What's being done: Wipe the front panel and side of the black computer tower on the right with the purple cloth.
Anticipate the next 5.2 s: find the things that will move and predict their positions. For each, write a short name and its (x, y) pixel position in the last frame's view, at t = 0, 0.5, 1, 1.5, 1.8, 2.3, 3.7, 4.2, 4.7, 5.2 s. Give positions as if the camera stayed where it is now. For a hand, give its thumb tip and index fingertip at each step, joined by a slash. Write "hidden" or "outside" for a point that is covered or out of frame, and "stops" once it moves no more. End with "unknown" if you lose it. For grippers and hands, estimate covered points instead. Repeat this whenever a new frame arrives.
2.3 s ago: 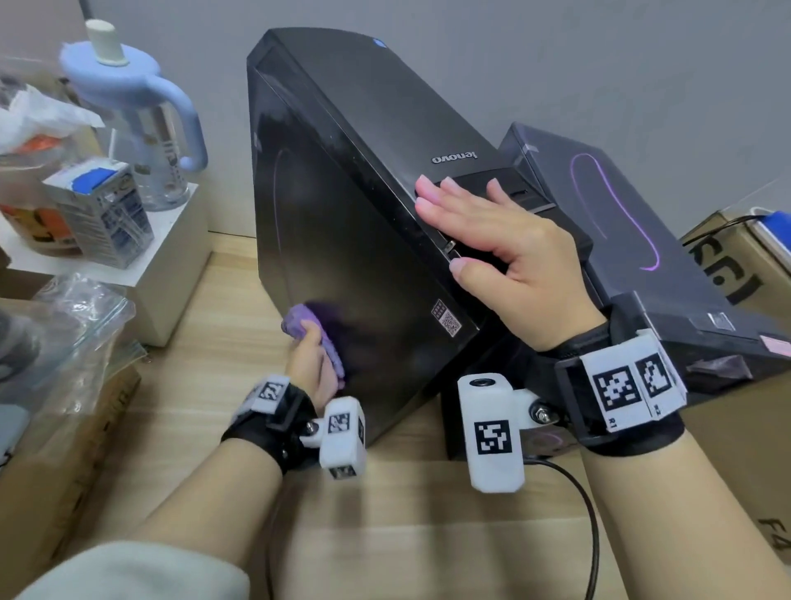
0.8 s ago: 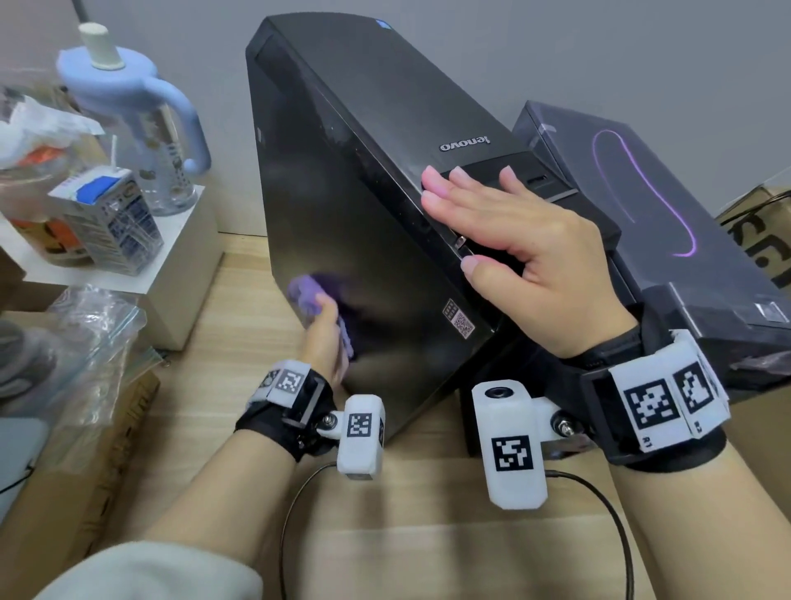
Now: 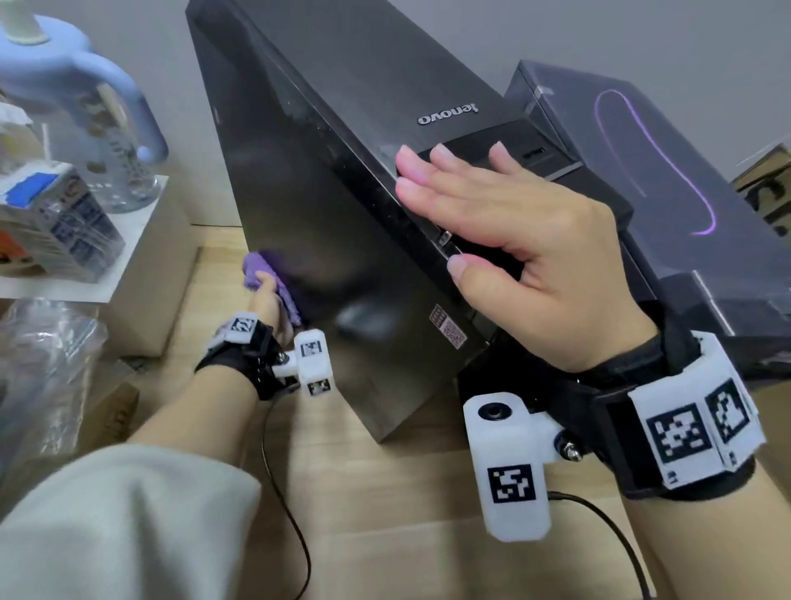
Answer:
purple cloth: (272, 282) (348, 407) (342, 352) (431, 202) (438, 220) (310, 198) (614, 515) outside (578, 393) (665, 360)
large glossy black Lenovo tower: (377, 198) (380, 209) (384, 220) (393, 248) (383, 220) (363, 231) (296, 251) stops
slim matte black computer tower: (667, 223) (667, 223) (667, 223) (667, 223) (667, 223) (667, 223) (667, 223) (667, 223) (660, 298) (664, 291)
left hand: (295, 297)/(345, 309) (399, 396)/(420, 464) (350, 344)/(374, 378) (517, 320)/(438, 171) (521, 339)/(471, 191) (372, 343)/(316, 168) (617, 400)/(677, 432) (709, 337)/(703, 251) (723, 314)/(716, 262) (722, 315)/(722, 265)
right hand: (460, 249)/(405, 176) (464, 247)/(399, 173) (460, 213)/(400, 168) (592, 212)/(594, 139) (598, 212)/(614, 168) (552, 232)/(507, 267) (619, 480)/(624, 456) outside (568, 420)/(547, 391) (647, 388)/(636, 359)

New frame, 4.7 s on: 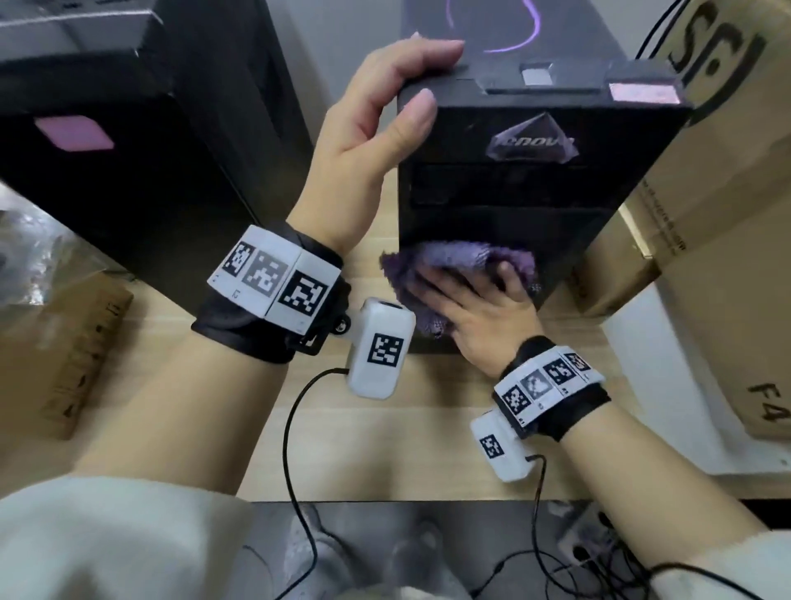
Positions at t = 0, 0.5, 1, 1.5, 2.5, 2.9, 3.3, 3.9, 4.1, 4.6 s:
purple cloth: (457, 272) (483, 204) (460, 313) (512, 244) (539, 98) (454, 90) (448, 87) (427, 143) (417, 102) (633, 170)
slim matte black computer tower: (519, 155) (518, 144) (523, 150) (517, 146) (492, 149) (497, 130) (495, 126) (506, 118) (506, 129) (511, 133)
left hand: (434, 105)/(452, 60) (429, 105)/(447, 59) (428, 107)/(445, 65) (429, 105)/(450, 59) (399, 72)/(432, 46) (315, 31)/(398, 16) (299, 30)/(402, 15) (296, 17)/(398, 5) outside outside
right hand: (457, 304)/(415, 266) (485, 243)/(435, 197) (446, 329)/(405, 310) (527, 260)/(479, 227) (491, 140)/(545, 36) (442, 117)/(460, 41) (437, 96)/(474, 28) (401, 196)/(391, 104) (414, 122)/(429, 48) (609, 181)/(635, 149)

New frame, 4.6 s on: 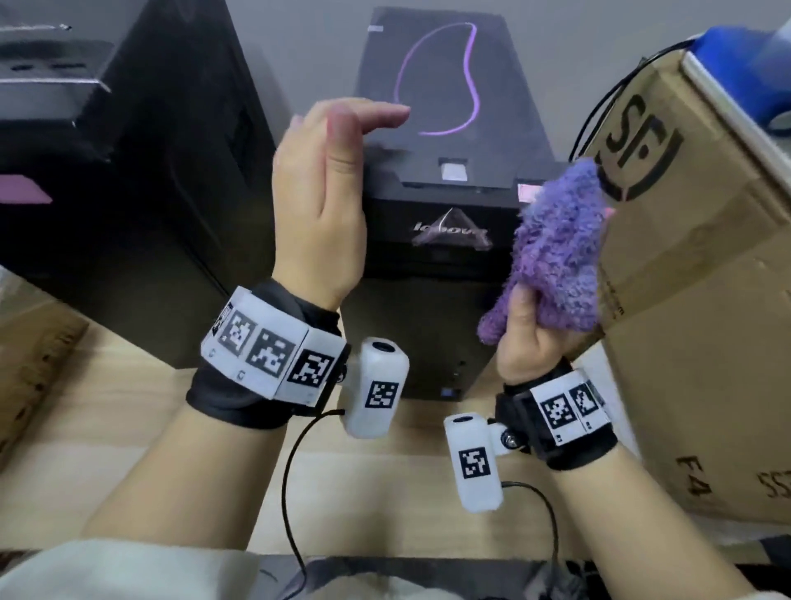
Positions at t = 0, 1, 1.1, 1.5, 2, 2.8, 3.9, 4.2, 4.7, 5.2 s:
purple cloth: (556, 254) (468, 353) (491, 325) (485, 288) (446, 179) (410, 224) (460, 205) (438, 266) (473, 165) (443, 198)
slim matte black computer tower: (445, 210) (419, 198) (394, 182) (387, 172) (388, 149) (400, 160) (399, 155) (407, 154) (395, 134) (401, 132)
left hand: (327, 91)/(403, 99) (398, 78)/(392, 66) (523, 137)/(501, 107) (470, 171)/(466, 151) (378, 149)/(386, 130) (368, 148)/(374, 131) (360, 140)/(373, 113) (375, 148)/(388, 119) (359, 135)/(370, 106) (361, 131)/(372, 109)
right hand: (529, 266)/(563, 231) (467, 347)/(452, 360) (498, 321)/(485, 320) (504, 272)/(474, 270) (426, 158)/(435, 173) (397, 231)/(419, 194) (446, 187)/(433, 197) (437, 248)/(429, 257) (461, 134)/(449, 155) (435, 190)/(435, 200)

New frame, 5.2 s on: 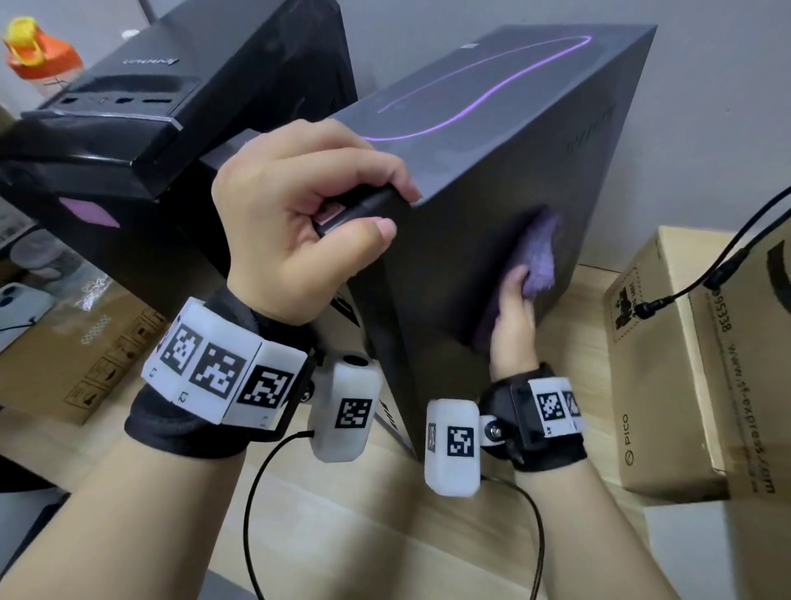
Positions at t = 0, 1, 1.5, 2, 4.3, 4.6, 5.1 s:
purple cloth: (529, 262) (570, 288) (535, 326) (478, 387) hidden (507, 141) (486, 161)
slim matte black computer tower: (457, 216) hidden hidden (436, 243) (378, 270) (378, 263) (399, 244)
right hand: (516, 258)/(521, 257) (568, 280)/(555, 288) unknown

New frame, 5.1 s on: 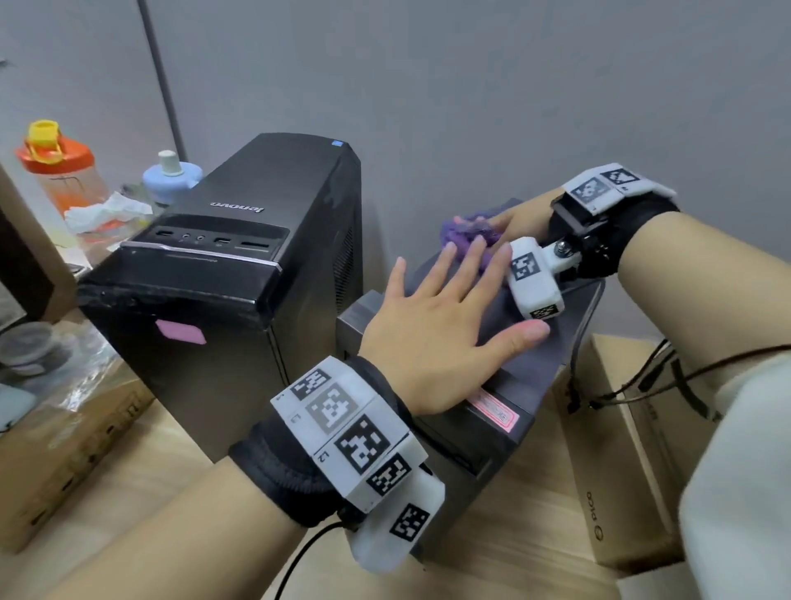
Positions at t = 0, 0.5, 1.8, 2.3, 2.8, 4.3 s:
purple cloth: (508, 307) (498, 324) (482, 222) (498, 317) (529, 368) (746, 401)
slim matte black computer tower: (470, 371) (471, 391) (482, 368) (454, 392) (463, 387) (589, 441)
left hand: (538, 326)/(510, 244) (530, 300)/(493, 228) (541, 330)/(507, 242) (515, 287)/(478, 223) (391, 257)/(401, 268) (569, 434)/(570, 411)

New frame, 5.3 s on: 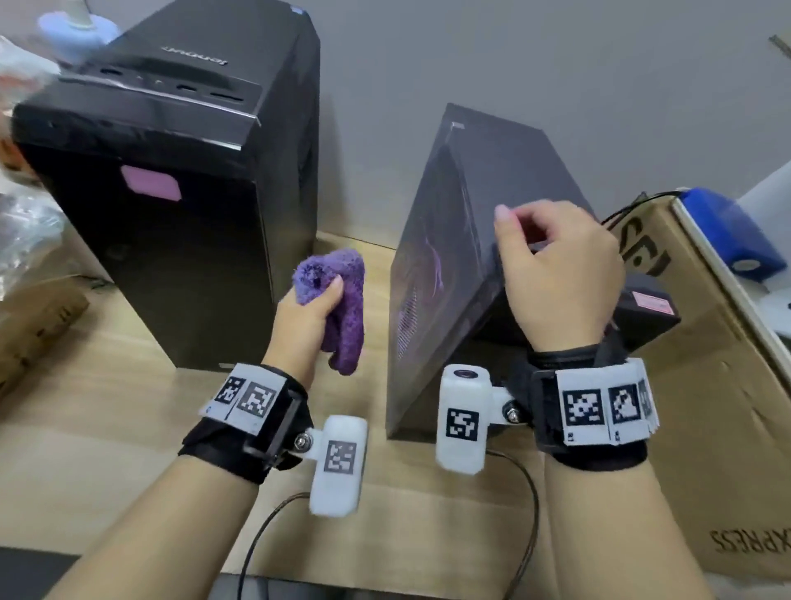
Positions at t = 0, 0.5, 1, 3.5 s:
purple cloth: (336, 303) (433, 294) (423, 332) (445, 223)
slim matte black computer tower: (501, 266) (500, 247) (494, 246) (527, 250)
left hand: (342, 274)/(348, 271) (447, 297)/(445, 283) (431, 354)/(436, 344) (443, 215)/(460, 220)
right hand: (509, 198)/(499, 217) (514, 232)/(503, 257) (528, 244)/(510, 251) (638, 257)/(607, 264)

